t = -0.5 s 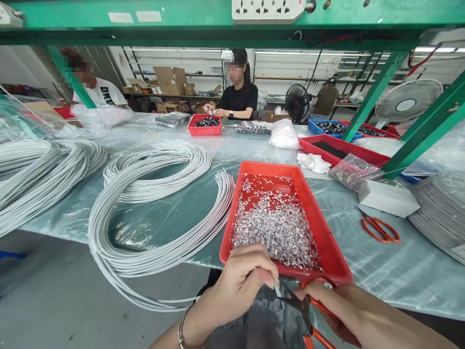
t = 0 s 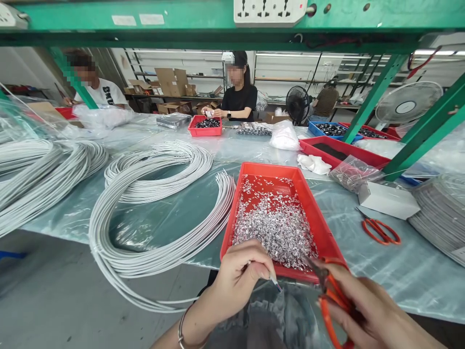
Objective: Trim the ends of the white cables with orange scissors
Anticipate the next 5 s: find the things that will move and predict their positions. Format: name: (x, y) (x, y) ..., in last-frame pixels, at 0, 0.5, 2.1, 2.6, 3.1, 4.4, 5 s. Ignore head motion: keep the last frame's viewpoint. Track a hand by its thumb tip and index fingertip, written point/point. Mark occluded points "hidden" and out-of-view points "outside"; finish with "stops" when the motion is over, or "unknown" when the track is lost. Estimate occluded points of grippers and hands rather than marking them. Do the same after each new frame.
orange-handled scissors: (328, 289) (361, 289) (324, 293) (318, 270) (313, 247) (304, 244) (319, 254)
bundle of white cables: (108, 256) (108, 256) (110, 257) (91, 275) (97, 266) (109, 252) (110, 250)
left hand: (267, 262)/(274, 283) (272, 267)/(286, 266) (276, 285)/(283, 306) (249, 224)/(258, 243) (285, 256)/(282, 263) (285, 258)/(278, 269) (282, 253)/(278, 264)
right hand: (331, 319)/(316, 264) (356, 314)/(330, 251) (332, 302)/(313, 264) unknown

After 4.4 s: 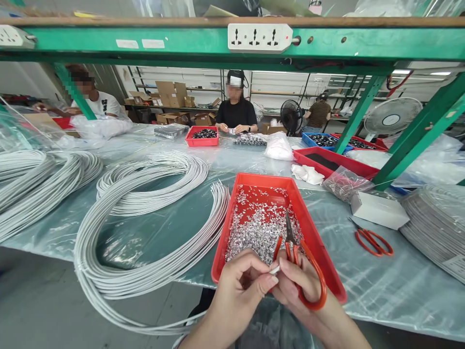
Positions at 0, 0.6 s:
orange-handled scissors: (295, 260) (309, 270)
right hand: (280, 257)/(293, 288) (274, 271)/(278, 278)

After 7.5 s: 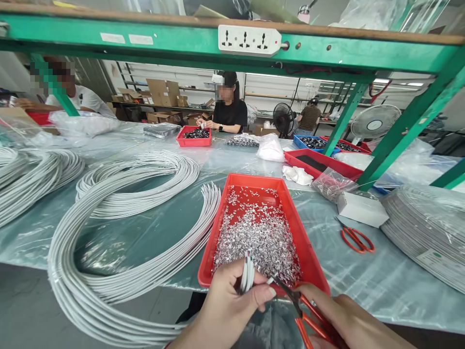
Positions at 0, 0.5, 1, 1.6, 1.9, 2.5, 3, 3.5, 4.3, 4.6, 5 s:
orange-handled scissors: hidden (327, 291) (300, 265) (299, 265) (293, 263) (293, 258) (304, 275) (303, 269) (299, 263) (288, 260) (303, 275)
bundle of white cables: (73, 286) (66, 291) (68, 285) (66, 285) (64, 284) (68, 275) (63, 278) stops
left hand: (273, 287)/(262, 292) (274, 292)/(271, 319) (273, 277)/(271, 282) (270, 274)/(265, 283) (262, 261)/(259, 270) (268, 273)/(269, 299) (264, 271)/(265, 288) (277, 277)/(262, 284) (268, 266)/(263, 294) (270, 273)/(264, 298) (267, 273)/(264, 292)

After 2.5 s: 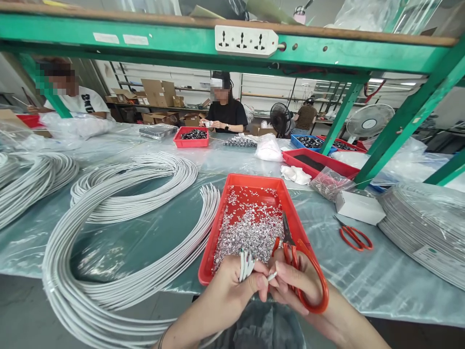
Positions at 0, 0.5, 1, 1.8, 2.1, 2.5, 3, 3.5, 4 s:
orange-handled scissors: (295, 260) (306, 276) (305, 270) (300, 264) (290, 261) (305, 276) (305, 275) (307, 272) (309, 277)
bundle of white cables: (65, 286) (60, 290) (57, 291) (57, 291) (56, 292) (58, 291) (58, 293) (60, 292) (61, 289)
left hand: (271, 276)/(271, 301) (266, 273)/(267, 290) (279, 279)/(264, 286) (270, 268)/(265, 297) (272, 275)/(266, 301) (270, 276)/(267, 294) (270, 269)/(263, 291) (273, 268)/(266, 280) (273, 273)/(266, 282)
right hand: (275, 263)/(286, 289) (269, 275)/(264, 276) (272, 276)/(276, 276) (274, 264)/(274, 274) (274, 260)/(284, 289) (265, 287)/(272, 282) (264, 279)/(269, 276) (270, 274)/(270, 272) (272, 280)/(270, 280)

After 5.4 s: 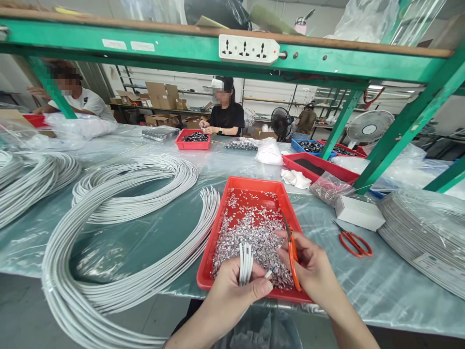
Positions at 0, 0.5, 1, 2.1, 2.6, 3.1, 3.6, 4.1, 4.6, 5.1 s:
orange-handled scissors: (292, 250) (294, 289) (289, 297) (299, 279) (302, 270) (311, 260) (313, 281) (324, 290) (305, 290) (306, 293)
bundle of white cables: (64, 288) (60, 291) (63, 288) (55, 291) (45, 299) (38, 310) (56, 292) (54, 294) stops
left hand: (274, 282)/(258, 282) (263, 269)/(256, 273) (272, 276)/(262, 284) (269, 278)/(268, 286) (273, 282)/(269, 286) (264, 275)/(261, 275) (265, 276)/(266, 288) (273, 295)/(270, 310) (261, 274)/(259, 301) (271, 283)/(270, 284)
right hand: (274, 252)/(280, 246) (301, 324)/(290, 273) outside/(277, 277) (265, 281)/(268, 282) (269, 273)/(280, 285) (284, 277)/(277, 268) (271, 282)/(277, 284) (276, 298)/(284, 298) (267, 275)/(272, 282) (272, 272)/(281, 291)

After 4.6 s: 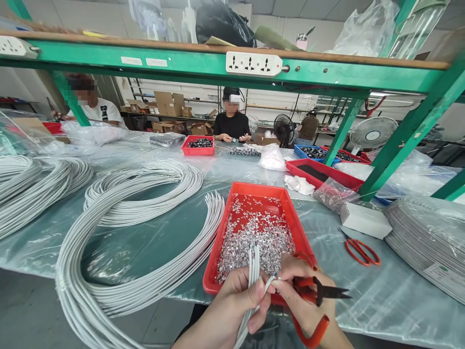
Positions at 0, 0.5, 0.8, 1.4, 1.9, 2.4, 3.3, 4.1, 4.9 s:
orange-handled scissors: (311, 296) (312, 299) (301, 298) (308, 277) (306, 280) (305, 289) (303, 260) (296, 294) (316, 289)
bundle of white cables: (76, 288) (76, 289) (78, 289) (80, 288) (83, 286) (82, 287) (75, 291) (86, 285) (91, 283)
left hand: (267, 278)/(266, 305) (277, 287)/(276, 290) (272, 275)/(264, 288) (274, 269)/(269, 279) (270, 276)/(269, 295) (269, 266)/(267, 278) (264, 269)/(266, 271) (273, 276)/(262, 282) (268, 277)/(273, 294)
right hand: (273, 280)/(278, 287) (278, 277)/(287, 297) (278, 279)/(285, 299) (276, 266)/(273, 278) (274, 267)/(277, 280) (286, 280)/(295, 291) (297, 279)/(290, 243) (310, 310)/(285, 273) (301, 294)/(289, 271)

